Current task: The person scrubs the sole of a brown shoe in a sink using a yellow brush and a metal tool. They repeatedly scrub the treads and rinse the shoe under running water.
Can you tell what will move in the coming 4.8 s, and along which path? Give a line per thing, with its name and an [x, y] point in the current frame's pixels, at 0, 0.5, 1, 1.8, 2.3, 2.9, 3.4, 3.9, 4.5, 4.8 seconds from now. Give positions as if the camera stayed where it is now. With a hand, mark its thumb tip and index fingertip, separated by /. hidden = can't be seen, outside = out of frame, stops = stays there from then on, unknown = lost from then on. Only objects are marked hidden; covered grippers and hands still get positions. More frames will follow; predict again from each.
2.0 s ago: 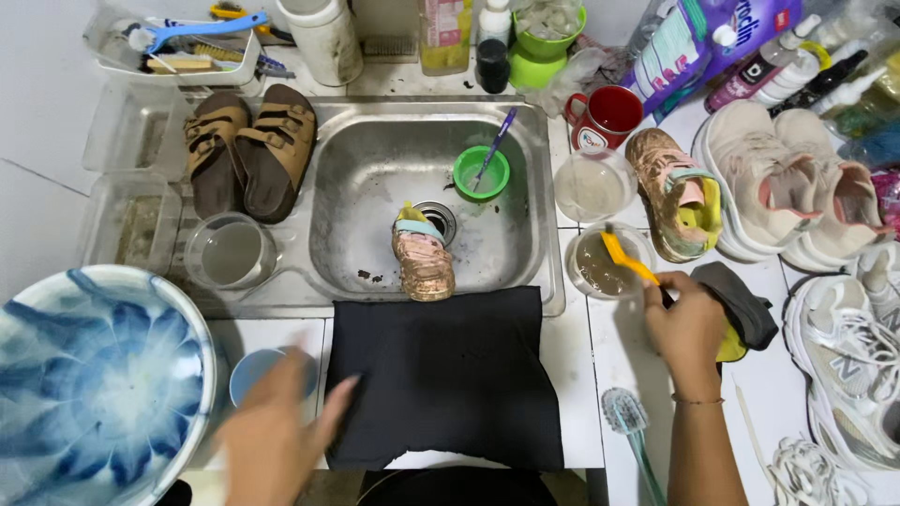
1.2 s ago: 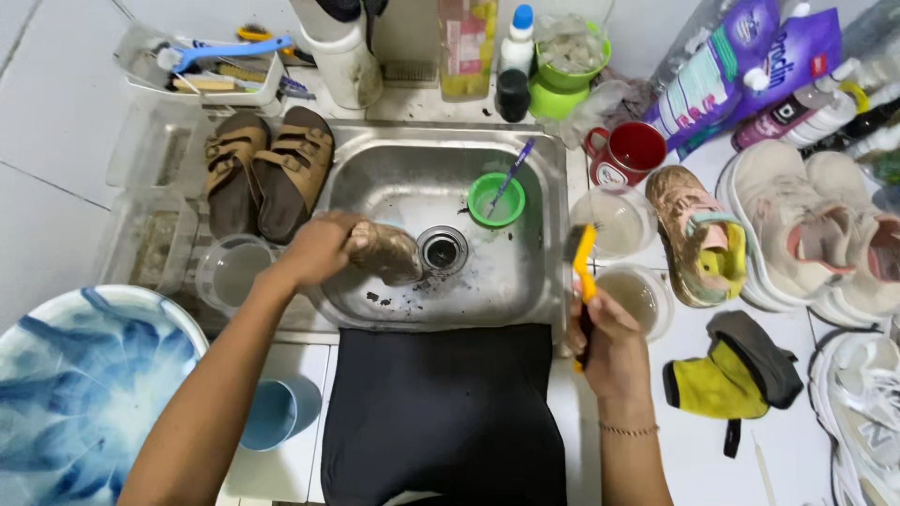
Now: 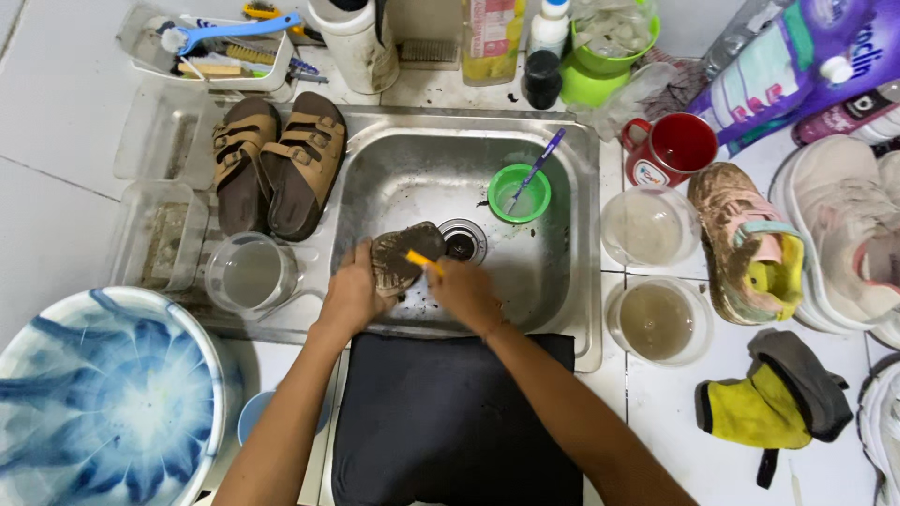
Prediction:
muddy brown-soled child's sneaker: [405, 254] [401, 249] [394, 246] [398, 244] [400, 247] [419, 273] stops
yellow and black scrub brush: [439, 270] [442, 257] [434, 252] [420, 250] [420, 260] [462, 264] [475, 254] [449, 265] [451, 290] [476, 265]
left hand: [395, 299]/[368, 242] [394, 293]/[365, 243] [384, 290]/[357, 249] [390, 286]/[358, 242] [402, 289]/[368, 248] [429, 314]/[381, 281] stops
right hand: [427, 274]/[438, 280] [429, 257]/[444, 265] [419, 253]/[435, 263] [411, 259]/[423, 267] [411, 274]/[423, 283] [447, 263]/[467, 285] [453, 253]/[477, 268] [430, 263]/[446, 280] [430, 282]/[448, 313] [456, 243]/[478, 266]

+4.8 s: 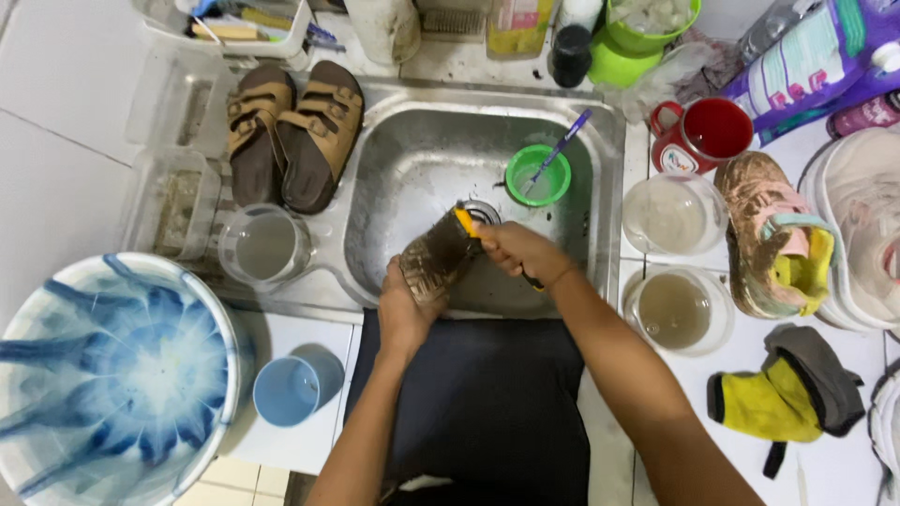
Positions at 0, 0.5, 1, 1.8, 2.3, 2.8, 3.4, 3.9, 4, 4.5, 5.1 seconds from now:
yellow and black scrub brush: [492, 246] [471, 274] [472, 256] [467, 275] [477, 251] [478, 240] [465, 266] [467, 252] [458, 283] [456, 296] [467, 268]
right hand: [473, 223]/[494, 247] [444, 270]/[465, 294] [456, 245]/[472, 268] [450, 264]/[466, 298] [464, 239]/[472, 268] [462, 231]/[477, 253] [448, 260]/[464, 291] [447, 247]/[461, 268] [442, 273]/[459, 306] [438, 292]/[458, 316] [449, 257]/[474, 291]

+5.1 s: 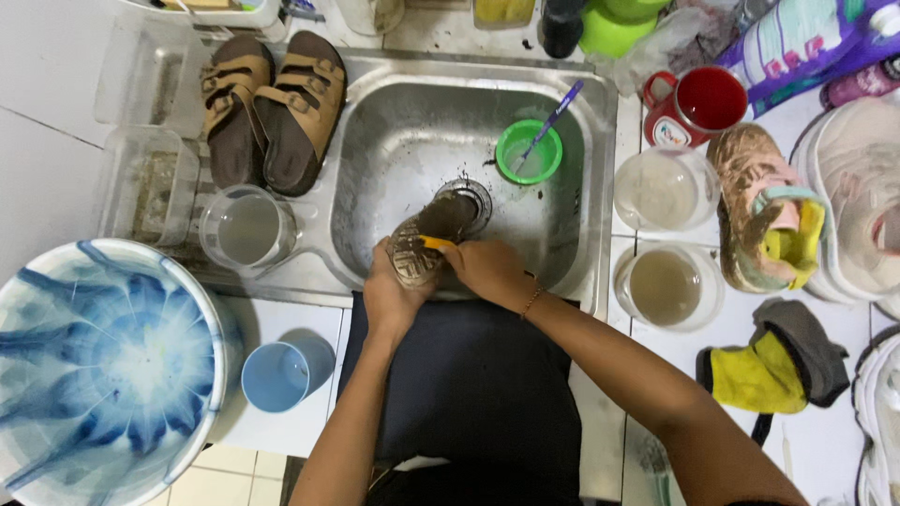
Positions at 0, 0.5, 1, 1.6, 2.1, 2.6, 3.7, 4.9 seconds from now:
yellow and black scrub brush: [460, 252] [437, 256] [470, 253] [437, 253] [432, 249] [467, 254] [452, 244] [477, 227]
right hand: [441, 241]/[467, 274] [421, 253]/[450, 274] [457, 250]/[484, 269] [424, 249]/[448, 267] [416, 252]/[442, 266] [458, 252]/[472, 267] [433, 232]/[465, 269] [466, 231]/[479, 244]

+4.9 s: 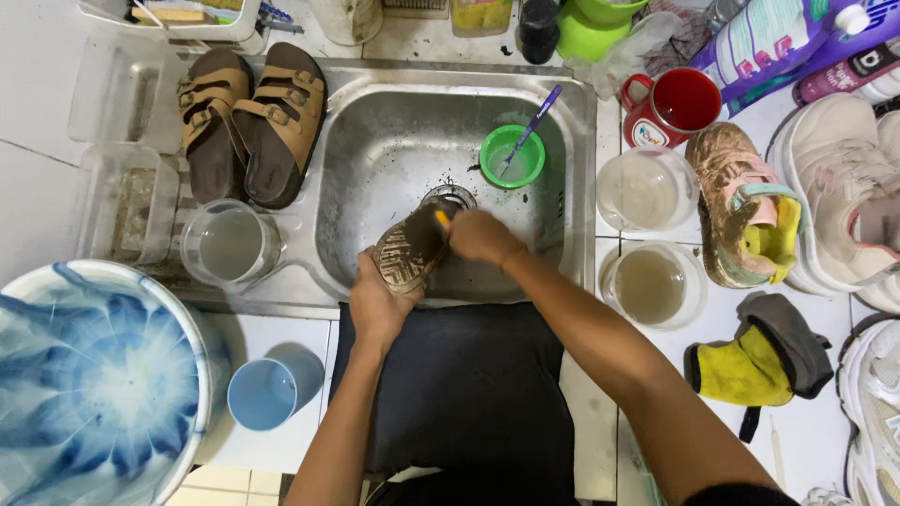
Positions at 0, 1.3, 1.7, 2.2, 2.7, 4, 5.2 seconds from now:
muddy brown-soled child's sneaker: [415, 246] [412, 243] [413, 243] [416, 241] [427, 249] [491, 310] [406, 236]
yellow and black scrub brush: [460, 231] [462, 229] [481, 233] [558, 301] [584, 349] hidden [569, 325]
thin metal pick tool: [149, 15] [149, 15] [149, 15] [149, 15] hidden [387, 118] [425, 229]
left hand: [418, 288]/[372, 251] [420, 284]/[376, 252] [418, 285]/[374, 252] [417, 286]/[373, 252] [425, 293]/[385, 263] [505, 358]/[460, 327] [412, 274]/[365, 240]
right hand: [449, 235]/[463, 248] [460, 241]/[459, 231] [476, 249]/[471, 235] [555, 309]/[552, 286] [558, 327]/[562, 308] [408, 105]/[428, 111] [431, 223]/[454, 230]

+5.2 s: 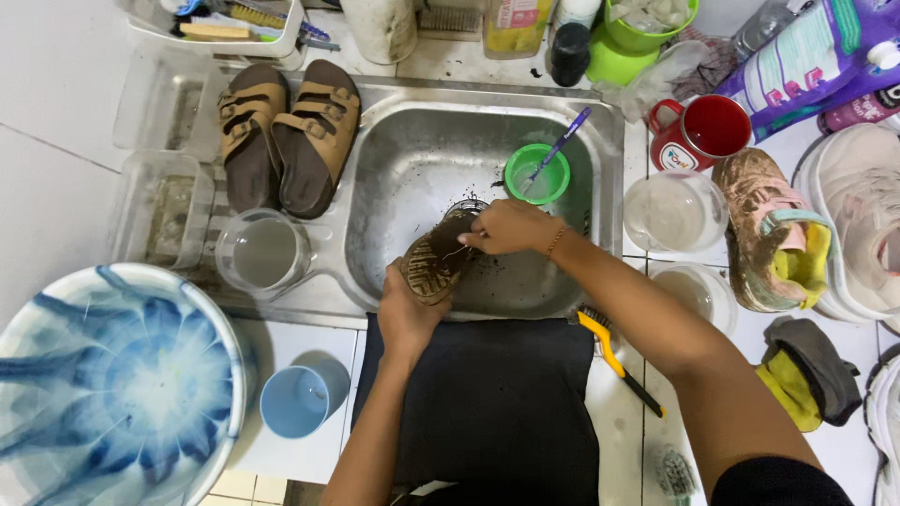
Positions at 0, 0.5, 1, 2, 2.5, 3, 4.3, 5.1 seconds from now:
thin metal pick tool: [458, 250] [475, 223] [459, 237] [464, 238] [454, 238] [461, 234] [452, 229] [483, 224]
right hand: [464, 245]/[486, 252] [472, 214]/[500, 219] [464, 237]/[479, 232] [468, 237]/[478, 231] [454, 225]/[472, 223] [463, 224]/[478, 220] [460, 215]/[467, 216] [499, 227]/[504, 240]

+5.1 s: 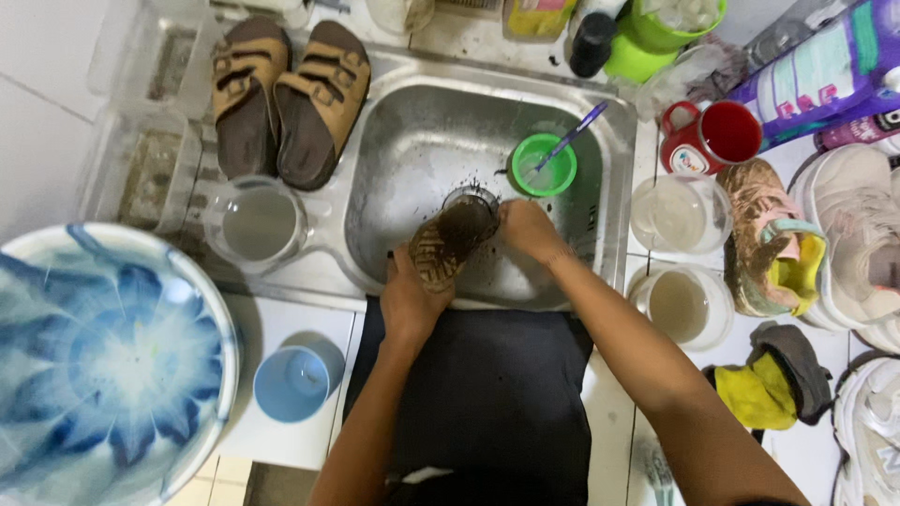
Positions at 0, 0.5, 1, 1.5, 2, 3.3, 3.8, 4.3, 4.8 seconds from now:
thin metal pick tool: [494, 211] [491, 232] [485, 248] [487, 246] [493, 232] hidden hidden [485, 245] hidden
right hand: [502, 215]/[506, 229] [498, 243]/[494, 247] [489, 241]/[476, 244] [497, 236]/[490, 242] [497, 236]/[494, 242] [490, 239]/[491, 245] [491, 244]/[490, 253] [493, 244]/[493, 255] [485, 243]/[485, 252]

